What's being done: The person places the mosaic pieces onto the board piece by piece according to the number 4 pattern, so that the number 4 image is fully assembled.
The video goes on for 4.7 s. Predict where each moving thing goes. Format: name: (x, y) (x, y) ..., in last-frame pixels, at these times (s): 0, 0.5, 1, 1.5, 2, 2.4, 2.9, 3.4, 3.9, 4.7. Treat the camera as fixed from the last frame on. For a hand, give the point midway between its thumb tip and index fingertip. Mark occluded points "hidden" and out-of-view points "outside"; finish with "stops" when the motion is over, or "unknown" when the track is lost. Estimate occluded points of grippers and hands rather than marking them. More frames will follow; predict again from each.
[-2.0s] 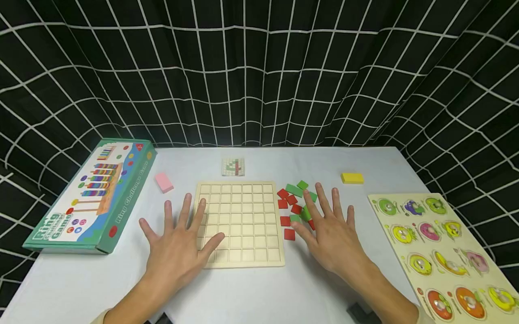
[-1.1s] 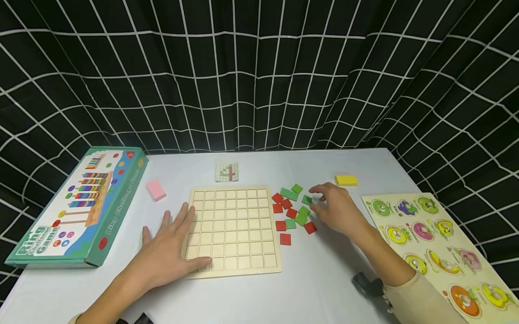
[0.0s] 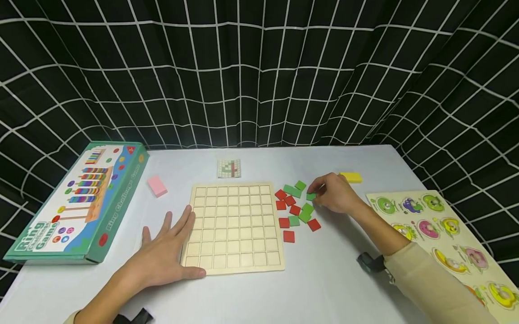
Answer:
green square mosaic tile: (311, 196) (305, 193) (283, 191) (260, 190) (246, 189) stops
right hand: (317, 198) (311, 194) (289, 190) (266, 190) (254, 189) (250, 190) (250, 190) (250, 191) (256, 184) (290, 181)

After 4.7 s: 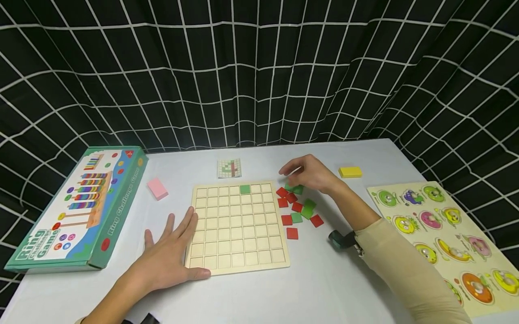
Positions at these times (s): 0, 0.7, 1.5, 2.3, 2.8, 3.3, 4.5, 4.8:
green square mosaic tile: (289, 187) (289, 186) (288, 184) (285, 182) (275, 183) (256, 189) (235, 198) (235, 199)
right hand: (290, 178) (294, 185) (292, 185) (289, 183) (280, 183) (263, 189) (243, 200) (242, 201)

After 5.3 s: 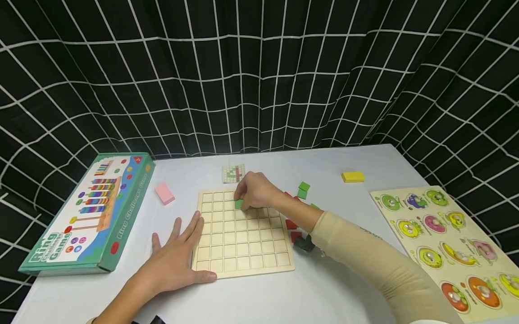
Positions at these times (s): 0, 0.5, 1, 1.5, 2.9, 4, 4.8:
light green square mosaic tile: (313, 209) (313, 209) (313, 209) (313, 209) (313, 209) (313, 205) (298, 204)
right hand: (246, 205) (246, 202) (259, 194) (287, 196) (318, 211) (317, 206) (302, 205)

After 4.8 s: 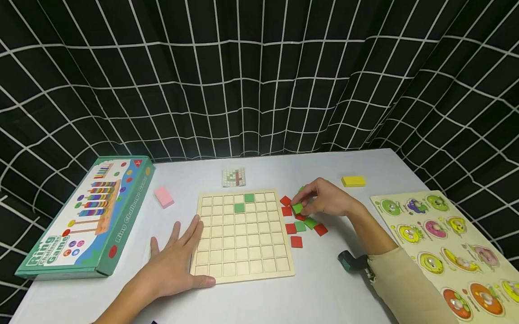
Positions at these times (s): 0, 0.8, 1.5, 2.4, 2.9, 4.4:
light green square mosaic tile: (298, 208) (275, 206) (251, 210) (231, 217) stops
right hand: (302, 209) (278, 207) (255, 213) (238, 218) (235, 220) (251, 212)

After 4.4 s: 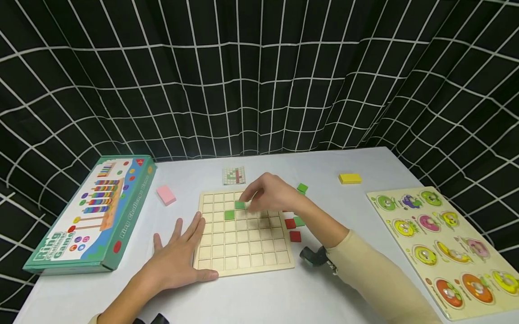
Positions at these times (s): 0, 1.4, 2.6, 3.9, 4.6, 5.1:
light green square mosaic tile: (309, 217) (309, 217) (311, 215) (313, 210) (311, 206) (306, 205)
right hand: (251, 208) (310, 213) (316, 214) (317, 213) (316, 208) (312, 207)

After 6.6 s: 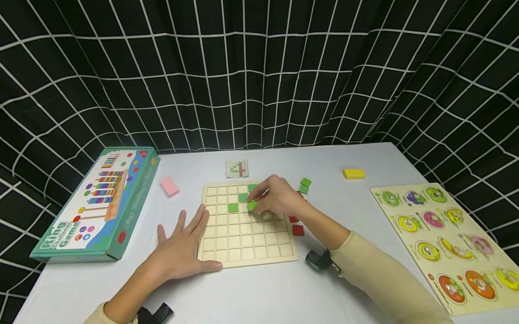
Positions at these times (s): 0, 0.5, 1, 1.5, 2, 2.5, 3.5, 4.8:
light green square mosaic tile: (252, 205) (234, 211) (225, 215) (222, 217) stops
right hand: (258, 207) (239, 213) (230, 217) (229, 220) (229, 220) (229, 220) (267, 189) (309, 188)

